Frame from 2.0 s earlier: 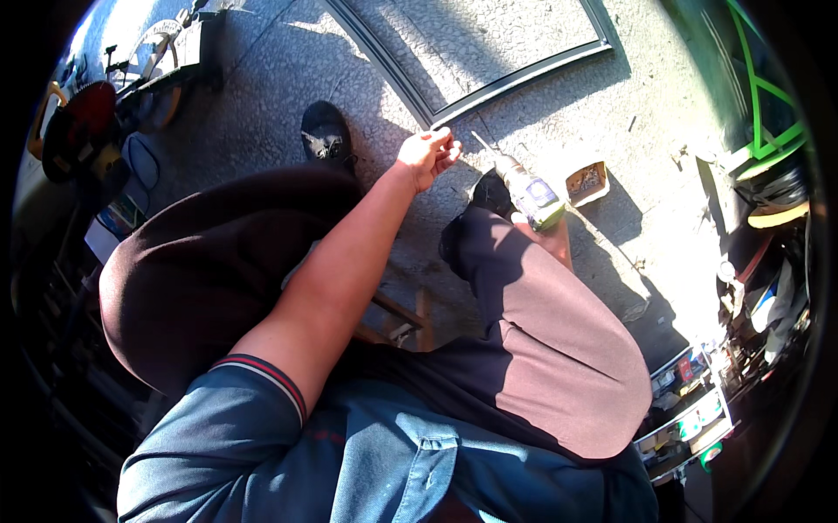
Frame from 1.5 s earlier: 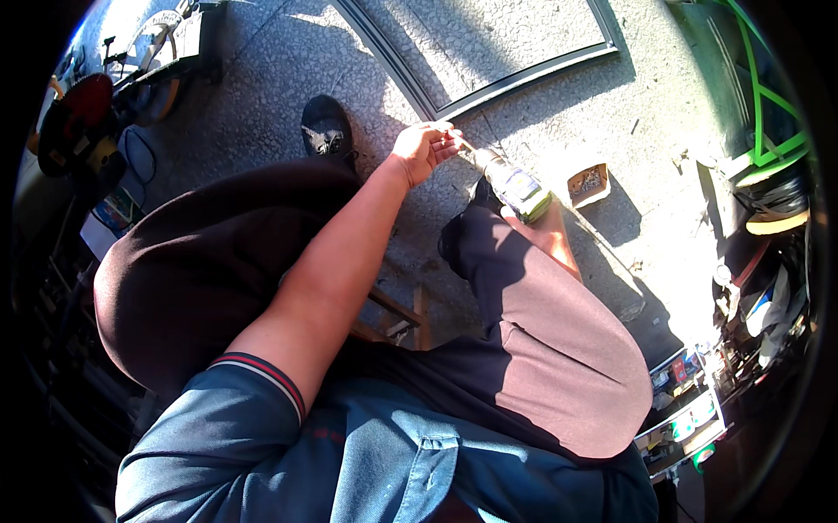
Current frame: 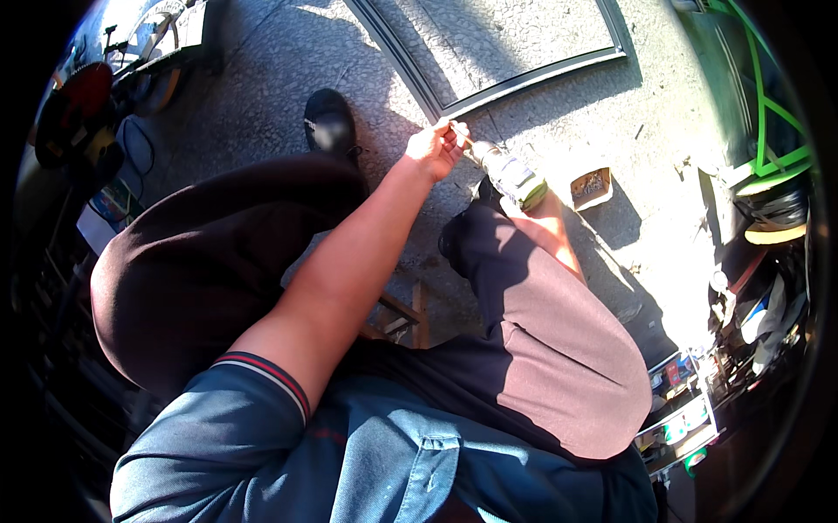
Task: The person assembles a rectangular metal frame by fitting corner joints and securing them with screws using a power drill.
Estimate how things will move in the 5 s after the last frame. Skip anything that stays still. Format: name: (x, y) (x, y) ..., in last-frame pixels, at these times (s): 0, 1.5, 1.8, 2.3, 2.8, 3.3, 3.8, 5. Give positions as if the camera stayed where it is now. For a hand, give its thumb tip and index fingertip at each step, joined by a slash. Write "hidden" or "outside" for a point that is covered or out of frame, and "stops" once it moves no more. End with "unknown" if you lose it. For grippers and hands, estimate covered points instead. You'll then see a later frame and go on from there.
green cordless power drill: (515, 177) (487, 139) (491, 135) (489, 135) (472, 129) (522, 143) (521, 151) (516, 144)
left hand: (447, 122)/(452, 123) (444, 129)/(433, 132) (447, 126)/(432, 130) (450, 127)/(433, 130) (450, 122)/(432, 125) (430, 124)/(432, 132) (438, 125)/(439, 127) (438, 123)/(446, 117)
right hand: (504, 203)/(512, 181) (496, 166)/(506, 155) (497, 162)/(508, 152) (495, 154)/(503, 148) (501, 146)/(500, 133) (514, 170)/(527, 163) (515, 179)/(526, 173) (507, 176)/(511, 168)

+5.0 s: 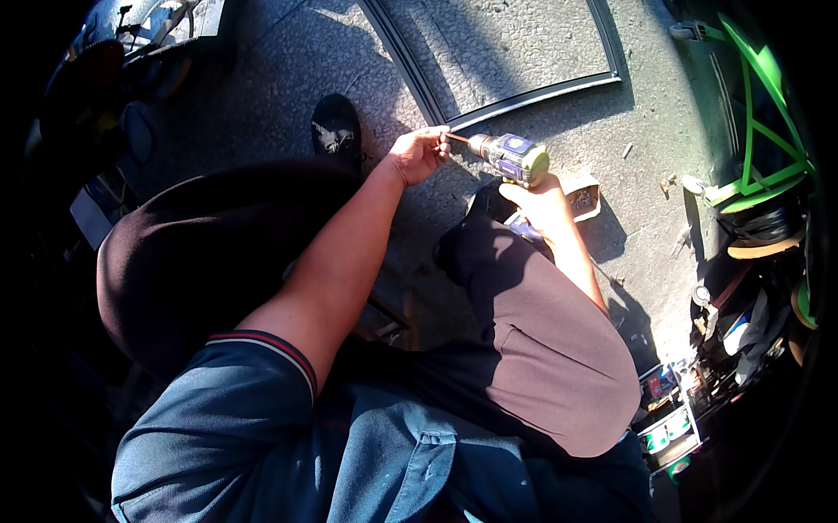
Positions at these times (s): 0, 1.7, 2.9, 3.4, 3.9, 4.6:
green cordless power drill: (516, 160) (489, 156) (498, 161) (502, 156) (521, 152) (513, 158)
left hand: (441, 135)/(448, 130) (450, 141)/(455, 142) (455, 137)/(462, 139) (456, 129)/(462, 130) (460, 120)/(466, 127) (459, 118)/(464, 133)
right hand: (506, 189)/(509, 182) (493, 178)/(505, 172) (498, 183)/(508, 177) (498, 181)/(509, 173) (516, 184)/(520, 170) unknown

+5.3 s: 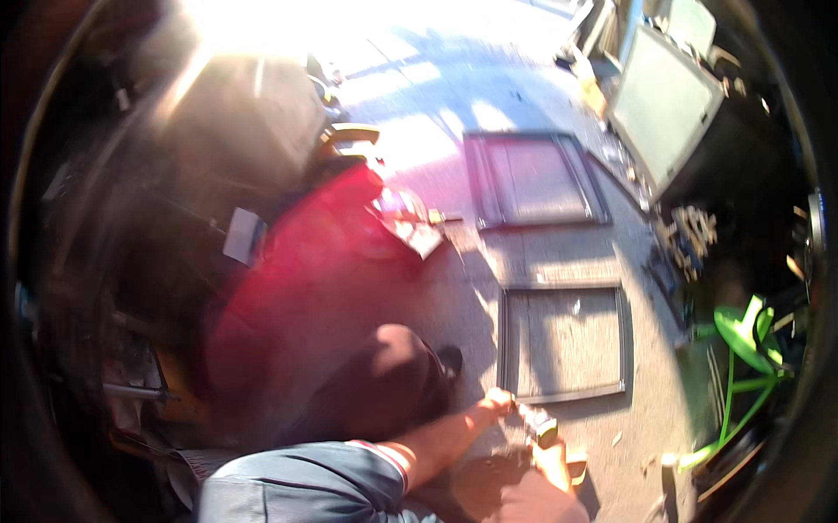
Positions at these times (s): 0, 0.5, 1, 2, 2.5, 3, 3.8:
green cordless power drill: (540, 425) (540, 428) (534, 423) (538, 421) (526, 400) (518, 384) (521, 391)
left hand: (508, 406)/(506, 407) (517, 403)/(519, 407) (510, 408)/(514, 406) (517, 411)/(518, 410) (504, 410)/(506, 415) (495, 408)/(491, 410) (495, 394)/(494, 393)
right hand: (530, 444)/(536, 439) (532, 438)/(538, 438) (529, 435)/(535, 435) (534, 430)/(543, 430) (533, 411)/(536, 407) (529, 400)/(534, 397) (534, 404)/(539, 401)

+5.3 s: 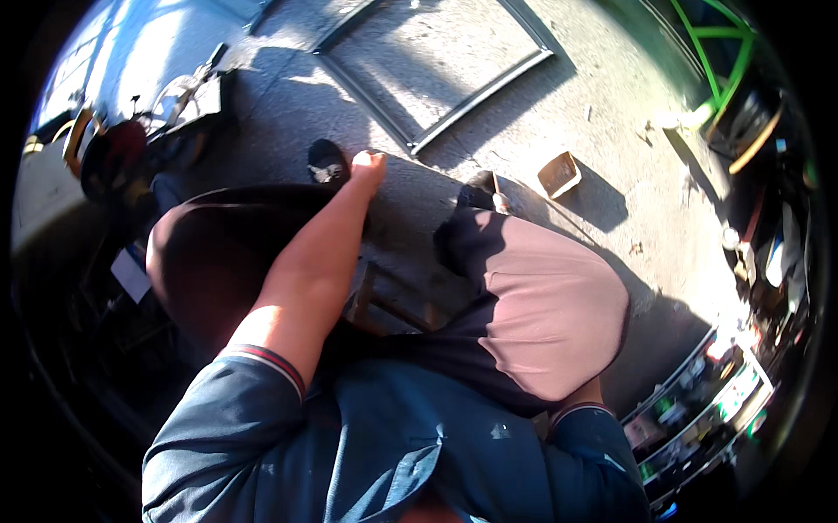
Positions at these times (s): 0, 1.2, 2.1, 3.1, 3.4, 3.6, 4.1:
green cordless power drill: (500, 205) (521, 222) (528, 233) (530, 231) (528, 230) (528, 230) hidden
dark rectangular metal frame: (432, 59) (435, 46) outside outside stops
small square tub of screws: (559, 175) (559, 175) (559, 175) (559, 175) (559, 175) (565, 178) (545, 150)
left hand: (378, 154)/(379, 163) (415, 142)/(396, 140) (272, 13)/(273, 29) (363, 91)/(365, 91) (377, 107)/(377, 107) (386, 122)/(385, 121) (435, 115)/(422, 104)
right hand: (512, 298)/(517, 285) (513, 241)/(518, 241) (504, 251)/(507, 255) (511, 256)/(513, 261) (541, 203)/(540, 210) (550, 189)/(549, 198) (565, 172)/(561, 172)

